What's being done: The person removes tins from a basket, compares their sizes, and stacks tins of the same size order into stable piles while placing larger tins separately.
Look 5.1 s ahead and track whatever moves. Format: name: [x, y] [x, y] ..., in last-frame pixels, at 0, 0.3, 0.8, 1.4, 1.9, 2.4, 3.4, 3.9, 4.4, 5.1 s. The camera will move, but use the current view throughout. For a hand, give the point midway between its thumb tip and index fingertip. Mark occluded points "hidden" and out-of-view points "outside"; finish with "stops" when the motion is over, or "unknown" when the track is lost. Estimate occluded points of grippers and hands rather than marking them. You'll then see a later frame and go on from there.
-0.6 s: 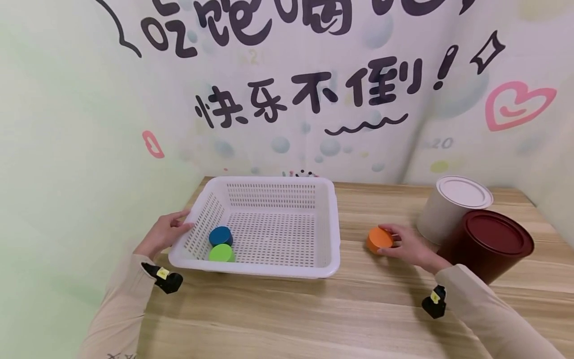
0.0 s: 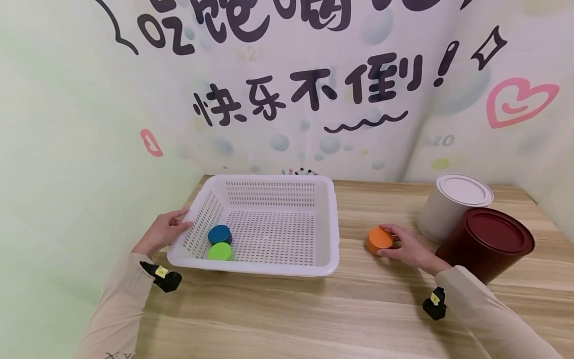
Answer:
small blue tin: [220, 235] [220, 235] [220, 235] [220, 235] [220, 235] [220, 235] [225, 234] [228, 235] [232, 237] [233, 239]
right hand: [377, 238] [380, 229] [345, 193] [257, 192] [229, 220] [227, 230] [231, 230] [228, 231] [235, 232] [238, 236]

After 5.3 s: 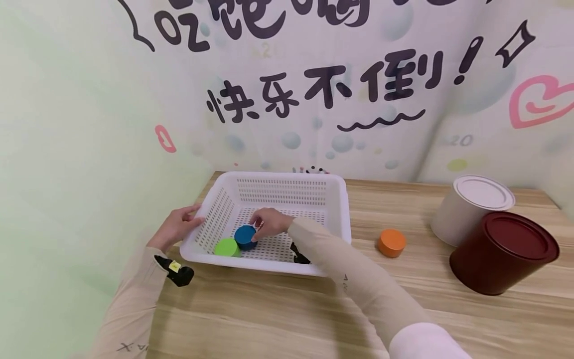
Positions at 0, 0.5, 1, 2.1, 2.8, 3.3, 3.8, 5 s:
small blue tin: [246, 236] [245, 237] [247, 234] [315, 196] [386, 208] [396, 231] stops
right hand: [250, 232] [246, 234] [247, 232] [314, 194] [386, 205] [398, 227] [399, 230] [329, 190]

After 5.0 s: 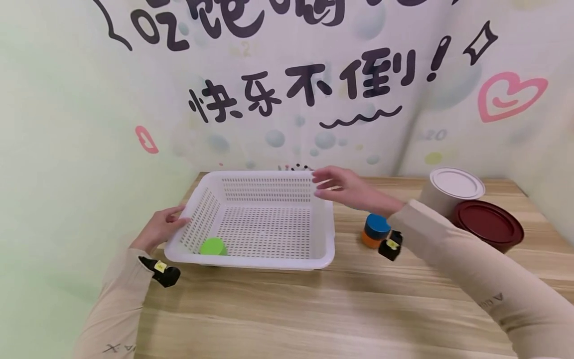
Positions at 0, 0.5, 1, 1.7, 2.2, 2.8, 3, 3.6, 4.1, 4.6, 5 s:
small green tin: [213, 248] [213, 248] [213, 248] [212, 247] [216, 247] [218, 248] [220, 248] [225, 245] [229, 238] [230, 238] [227, 228]
right hand: [311, 185] [253, 202] [231, 213] [218, 240] [220, 244] [221, 243] [222, 245] [227, 243] [227, 233] [227, 236] [226, 226]

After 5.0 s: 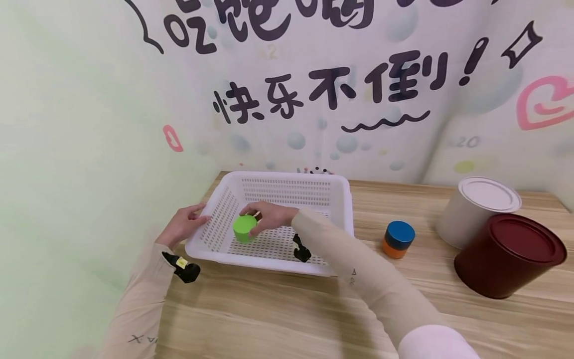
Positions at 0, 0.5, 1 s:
small green tin: [245, 228] [287, 220] [378, 207]
right hand: [245, 226] [285, 217] [367, 203]

